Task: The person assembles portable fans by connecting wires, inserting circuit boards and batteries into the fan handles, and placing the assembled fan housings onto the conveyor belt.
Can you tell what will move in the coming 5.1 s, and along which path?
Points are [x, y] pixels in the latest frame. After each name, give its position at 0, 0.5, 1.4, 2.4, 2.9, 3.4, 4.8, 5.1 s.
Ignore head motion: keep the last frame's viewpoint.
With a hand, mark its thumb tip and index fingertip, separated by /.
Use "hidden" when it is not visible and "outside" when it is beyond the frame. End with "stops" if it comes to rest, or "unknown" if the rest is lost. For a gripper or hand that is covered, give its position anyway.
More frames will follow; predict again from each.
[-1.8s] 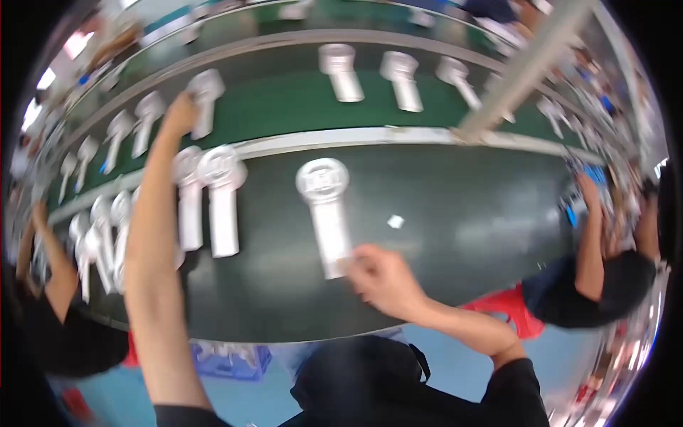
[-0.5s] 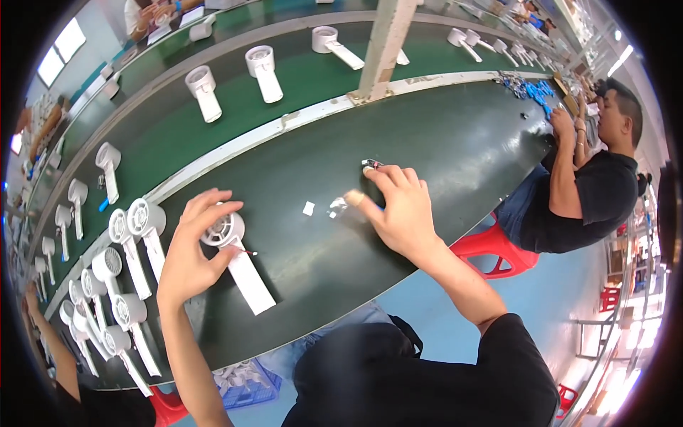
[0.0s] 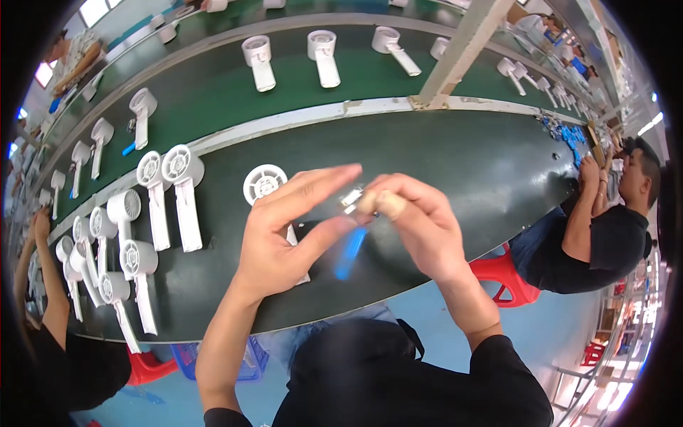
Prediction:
white handheld fan housing: [269, 197] [269, 197] [248, 215] [225, 219] [215, 225] [207, 223] [114, 144] [114, 144]
white handheld fan housing: [258, 60] [258, 60] [258, 60] [258, 60] [258, 60] [258, 60] [258, 60] [294, 218]
blue battery with circuit board: [351, 233] [208, 252] [229, 228] [235, 230] [236, 233] [236, 231] [106, 183] [106, 183]
left hand: [344, 228]/[352, 172] [291, 241]/[290, 227] [248, 233]/[239, 211] [246, 239]/[241, 212] [244, 246]/[243, 217] [248, 245]/[245, 217] [211, 136]/[203, 134] [283, 217]/[261, 167]
right hand: [386, 196]/[358, 200] [328, 208]/[315, 200] [270, 221]/[264, 215] [263, 223]/[259, 218] [267, 224]/[259, 220] [270, 223]/[261, 217] [365, 238]/[361, 232] [407, 185]/[422, 190]

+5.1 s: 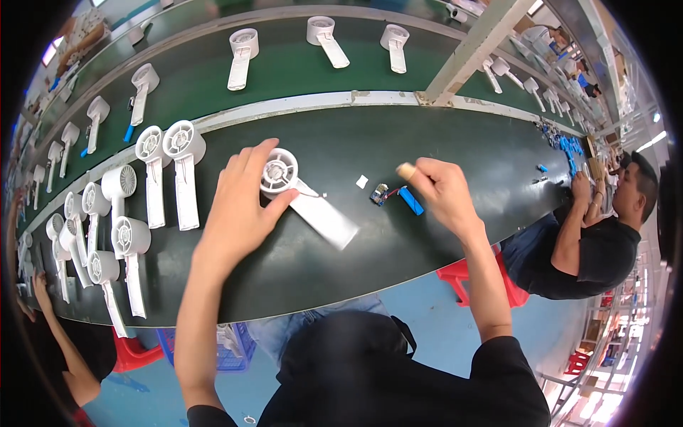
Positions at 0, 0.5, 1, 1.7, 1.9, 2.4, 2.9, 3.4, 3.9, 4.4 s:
white handheld fan housing: [299, 193] [286, 182] [286, 182] [291, 192] [291, 193] [291, 192] [291, 193] [291, 190] [255, 133] [218, 73]
white handheld fan housing: [241, 56] [241, 56] [241, 56] [241, 56] [241, 56] [241, 56] [241, 56] [241, 56] [241, 56] [183, 74]
blue battery with circuit board: [402, 199] [364, 196] [321, 214] [264, 240] [259, 211] [268, 224] [277, 209] [280, 217] [230, 118] [171, 94]
left hand: [288, 192]/[269, 143] [367, 214]/[354, 182] [299, 224]/[306, 211] [264, 201]/[266, 211] [264, 216]/[262, 194] [274, 222]/[266, 197] [272, 223]/[268, 196] [268, 222]/[273, 195] [226, 134]/[242, 119] [188, 58]/[175, 52]
right hand: [406, 169]/[419, 175] [367, 211]/[376, 175] [337, 192]/[325, 172] [288, 209]/[286, 202] [289, 204]/[287, 199] [287, 206]/[288, 200] [291, 204]/[289, 197] [295, 201]/[290, 197] [269, 146]/[274, 112] [218, 78]/[231, 64]

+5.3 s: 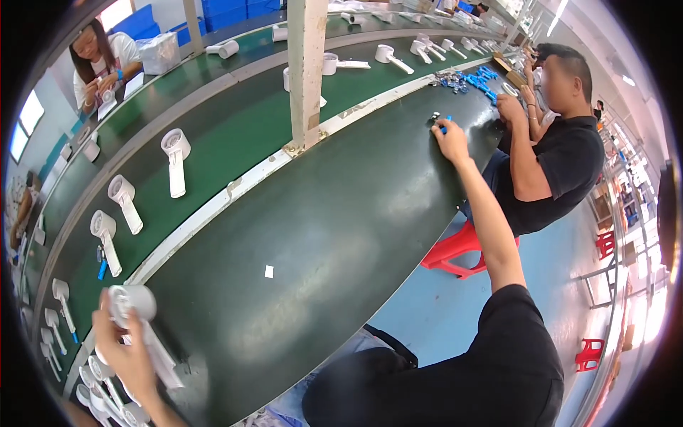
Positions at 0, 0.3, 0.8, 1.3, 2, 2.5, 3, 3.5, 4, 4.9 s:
white handheld fan housing: [141, 323] [222, 320] [205, 322] [214, 327] [221, 325] [219, 326] [217, 329] [214, 330] [215, 334] [100, 231]
blue battery with circuit board: [441, 127] [353, 203] [216, 296] [214, 330] [215, 363] [221, 340] [225, 336] [227, 335] [231, 337] [83, 294]
blue battery with circuit board: [446, 118] [354, 176] [307, 260] stops
left hand: [125, 310]/[109, 291] [226, 311]/[194, 289] [223, 312]/[216, 288] [239, 355]/[226, 347] [215, 341]/[225, 344] [227, 345]/[214, 331] [230, 345]/[216, 328] [230, 345]/[218, 327] [231, 346]/[222, 329] [93, 238]/[101, 232]
right hand: [434, 127]/[438, 124] [345, 208]/[352, 194] [267, 309]/[242, 303] [248, 329]/[230, 327] [237, 331]/[225, 331] [234, 327]/[227, 328] [236, 327]/[229, 328] [240, 322]/[234, 324] [244, 323]/[235, 326] [113, 228]/[115, 207]

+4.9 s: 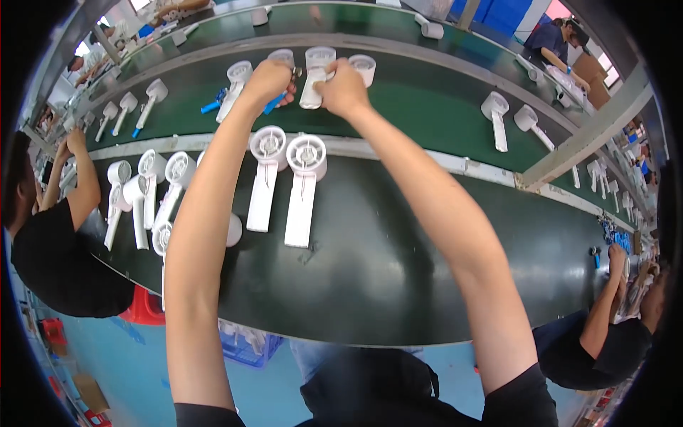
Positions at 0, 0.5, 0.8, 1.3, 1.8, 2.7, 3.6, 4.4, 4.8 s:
white handheld fan housing: [317, 74] [231, 88] stops
white handheld fan housing: [281, 60] [262, 60] [250, 66] [200, 42] [387, 221] [400, 237] [404, 237] stops
blue battery with circuit board: [277, 98] [204, 123] stops
blue battery with circuit board: [492, 265] [492, 265] [492, 265] [492, 265] [496, 264] [380, 280] [358, 270] [375, 275] [375, 276]
left hand: [289, 73]/[298, 76] [249, 80]/[244, 82] [228, 79]/[226, 79] [208, 69]/[214, 66] [365, 265]/[361, 228] [387, 272]/[395, 261] [362, 233]/[372, 234] [379, 258]/[384, 235] [377, 257]/[386, 235]
right hand: [316, 84]/[330, 71] [386, 121]/[396, 114] [483, 201]/[483, 196] [517, 229]/[516, 226] [492, 289]/[502, 271] [415, 257]/[413, 248] [393, 243]/[400, 238] stops

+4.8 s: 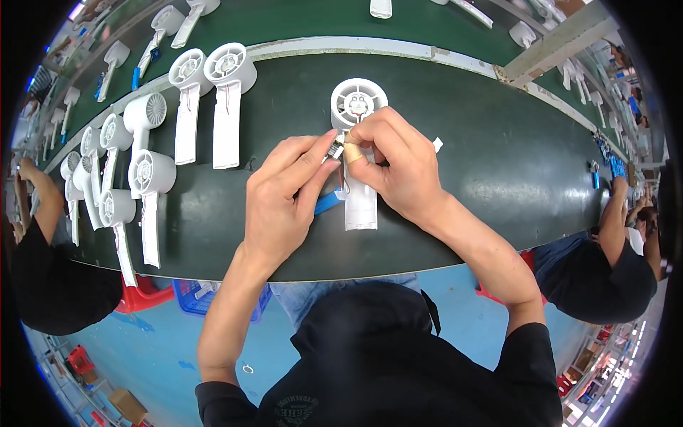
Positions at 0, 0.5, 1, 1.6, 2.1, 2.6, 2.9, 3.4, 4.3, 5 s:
white handheld fan housing: [360, 137] [361, 132] [294, 7] outside stops
white handheld fan housing: [194, 16] [194, 16] [194, 16] [177, 12] [324, 58] [360, 127] [379, 121] [373, 127] [374, 122] [381, 128]
blue battery with circuit board: [329, 187] [329, 183] outside [186, 18] stops
blue battery with circuit board: hidden hidden hidden hidden hidden [572, 154] [525, 155] [551, 142] [245, 190] [303, 179]
blue battery with circuit board: hidden hidden hidden hidden [603, 183] [564, 176] [528, 172] [493, 157] stops
left hand: [330, 164]/[336, 134] [326, 160]/[333, 134] outside/[270, 5] [174, 35]/[171, 31] [253, 133]/[262, 77] [328, 197]/[324, 144] [351, 188]/[343, 139] [338, 179]/[323, 130] [340, 176]/[343, 163] [318, 171]/[318, 130]
right hand: [351, 149]/[357, 140] [349, 149]/[351, 137] [299, 24]/[316, 4] [273, 18]/[295, 5] [582, 147]/[581, 153] [568, 160]/[569, 148] [516, 163]/[518, 146] [534, 154]/[542, 117] [372, 153]/[355, 140] [354, 159]/[352, 146]

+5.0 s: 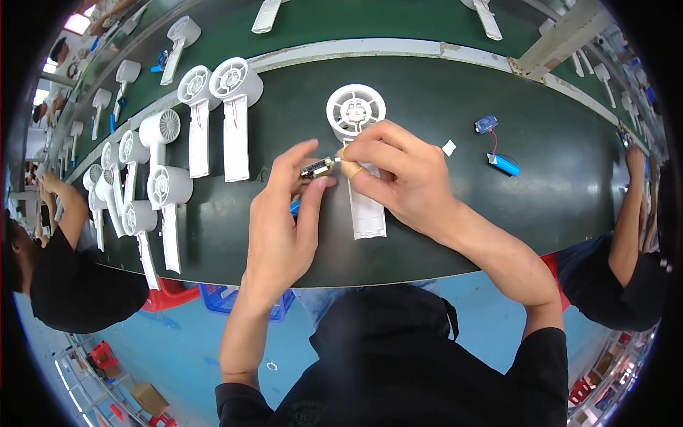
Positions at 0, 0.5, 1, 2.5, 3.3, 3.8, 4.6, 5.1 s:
white handheld fan housing: [360, 144] [359, 144] [361, 144] outside stops
white handheld fan housing: [267, 14] [267, 14] [267, 14] [247, 0] [342, 129] [381, 143] stops
blue battery with circuit board: [304, 192] [315, 195] [331, 174] [208, 32] stops
blue battery with circuit board: [499, 157] [499, 157] [499, 157] hidden [503, 178] [525, 188] [393, 174] [329, 171]
left hand: [318, 183]/[313, 143] [330, 182]/[325, 155] [332, 183]/[332, 152] [231, 14]/[226, 16] [327, 164]/[325, 167] [422, 203]/[431, 151] [359, 191]/[357, 179] [342, 171]/[341, 164]
right hand: [352, 169]/[348, 157] [350, 168]/[349, 157] [353, 166]/[355, 155] [291, 6]/[310, 2] [511, 186]/[523, 164] [510, 201]/[508, 182] [396, 162]/[380, 153] [369, 170]/[369, 162]

